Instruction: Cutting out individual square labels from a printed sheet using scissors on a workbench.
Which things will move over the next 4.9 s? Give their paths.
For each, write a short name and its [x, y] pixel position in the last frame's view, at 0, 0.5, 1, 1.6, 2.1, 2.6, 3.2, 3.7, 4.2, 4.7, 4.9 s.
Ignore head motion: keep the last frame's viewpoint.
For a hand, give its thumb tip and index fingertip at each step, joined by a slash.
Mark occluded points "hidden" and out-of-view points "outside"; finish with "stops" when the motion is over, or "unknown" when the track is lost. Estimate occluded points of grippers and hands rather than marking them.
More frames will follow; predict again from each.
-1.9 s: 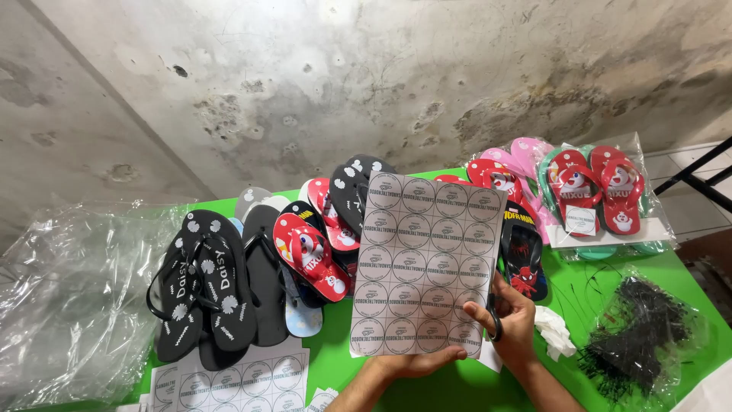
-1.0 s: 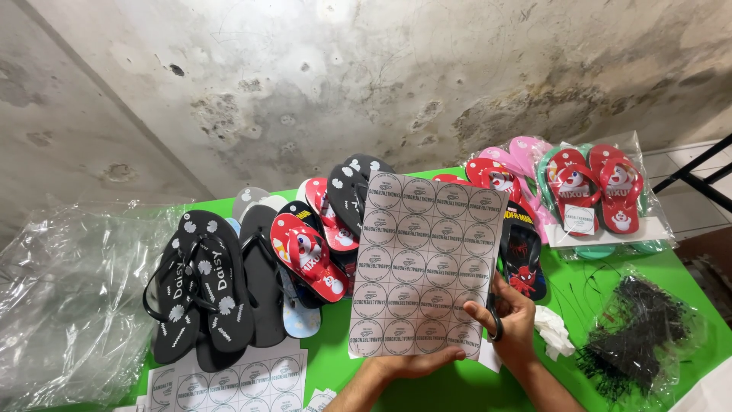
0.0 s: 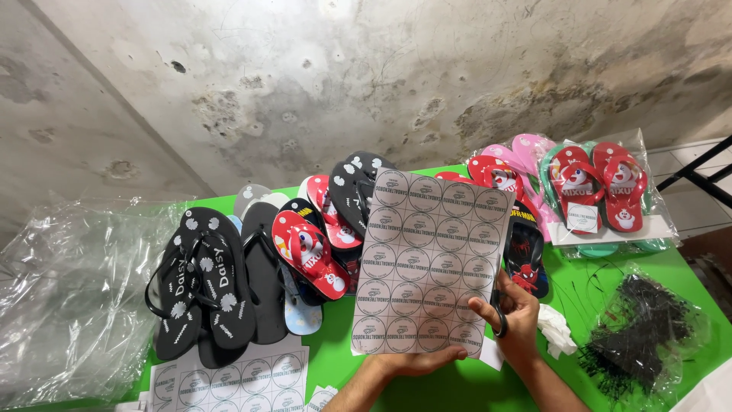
printed label sheet: [431, 263] [432, 264] [432, 264] [432, 266] [432, 267] [433, 268] [434, 267] [436, 269] [436, 267] [432, 333] [437, 346]
black-handled scissors: [499, 302] [498, 302] [498, 302] [500, 301] [502, 301] [501, 301] [502, 300] [503, 300] [505, 298] [499, 311] [496, 318]
left hand: [459, 347]/[464, 325] [455, 336]/[465, 326] [455, 336]/[467, 326] [459, 344]/[467, 328] [456, 341]/[467, 329] [449, 328]/[466, 325] [438, 313]/[464, 320] [426, 302]/[461, 314] [441, 350]/[464, 356] [419, 340]/[441, 348] [413, 327]/[436, 336]
right hand: [470, 300]/[483, 263] [470, 298]/[483, 263] [470, 299]/[481, 268] [472, 299]/[484, 269] [475, 298]/[491, 265] [475, 297]/[485, 272] [476, 297]/[486, 289] [476, 296]/[486, 258] [477, 294]/[487, 255] [484, 329]/[456, 289] [485, 346]/[451, 308]

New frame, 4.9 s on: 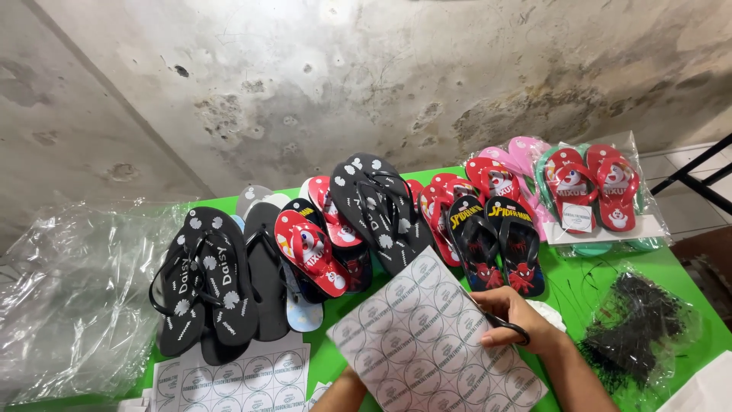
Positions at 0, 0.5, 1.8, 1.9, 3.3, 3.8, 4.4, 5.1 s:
printed label sheet: [435, 346] [451, 379] [458, 388] stops
black-handled scissors: [492, 317] [492, 338] [505, 355] [505, 356] [498, 352] [501, 356] stops
left hand: [411, 327]/[434, 336] [414, 330]/[416, 320] [430, 335]/[430, 339] [430, 335]/[428, 340] [431, 338]/[427, 347] [432, 338]/[430, 347] [432, 338]/[430, 347] [433, 339]/[421, 347]
right hand: [481, 344]/[449, 307] [488, 372]/[449, 338] [496, 390]/[463, 351] [495, 391]/[461, 352] [492, 389]/[464, 351] [494, 396]/[456, 336] [492, 393]/[457, 330] [491, 393]/[459, 329]

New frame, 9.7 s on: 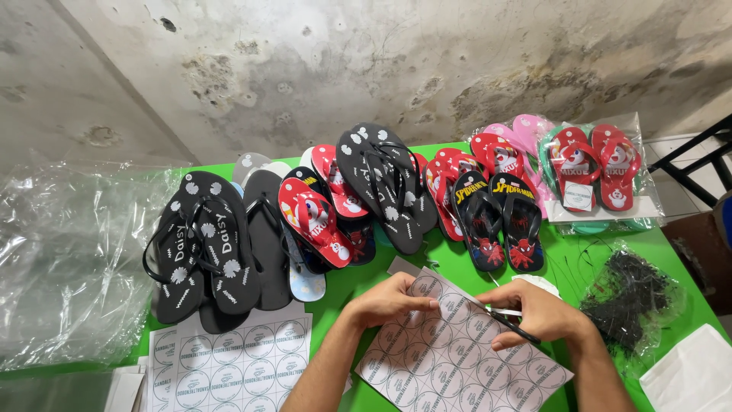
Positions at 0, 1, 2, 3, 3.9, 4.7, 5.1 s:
left hand: [441, 307]/[427, 320] [440, 306]/[431, 316] [440, 306]/[435, 314] [441, 307]/[413, 310] [442, 307]/[413, 308] [442, 308]/[426, 315] [441, 308]/[433, 316]
right hand: [490, 351]/[465, 309] [487, 348]/[459, 293] [487, 349]/[457, 302] stops

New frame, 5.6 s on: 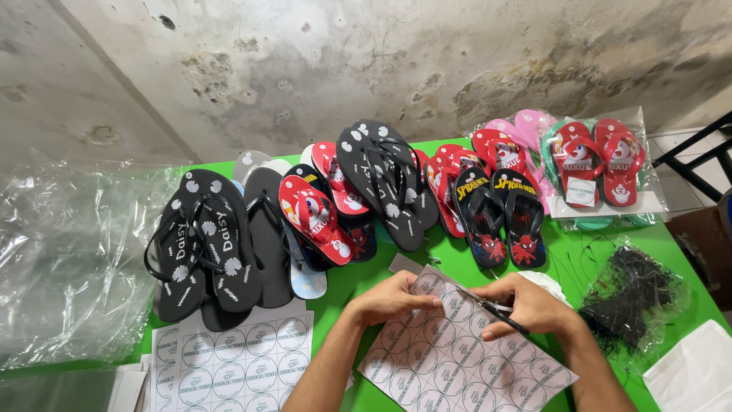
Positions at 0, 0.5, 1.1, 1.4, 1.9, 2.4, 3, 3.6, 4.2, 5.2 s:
left hand: [444, 305]/[423, 315] [443, 304]/[439, 311] [443, 303]/[437, 311] [444, 298]/[410, 297] [444, 299]/[406, 296] [444, 299]/[415, 302] [445, 300]/[406, 296] stops

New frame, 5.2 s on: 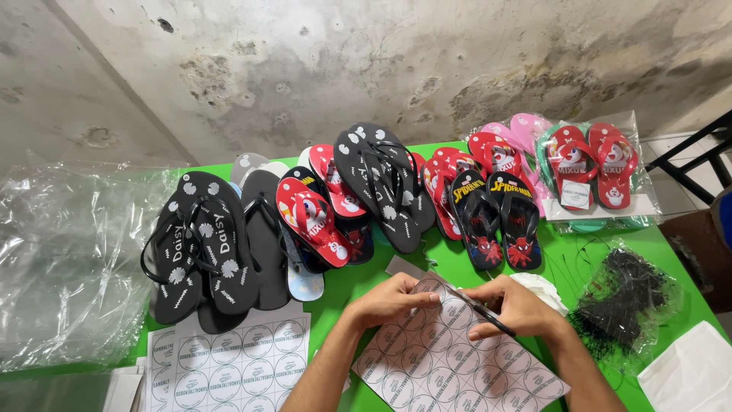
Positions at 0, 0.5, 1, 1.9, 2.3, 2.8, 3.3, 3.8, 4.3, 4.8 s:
right hand: [468, 340]/[444, 306] [468, 339]/[442, 302] [466, 342]/[443, 306] [464, 339]/[442, 301] [463, 339]/[442, 302] [462, 338]/[442, 301] [460, 339]/[442, 290] stops

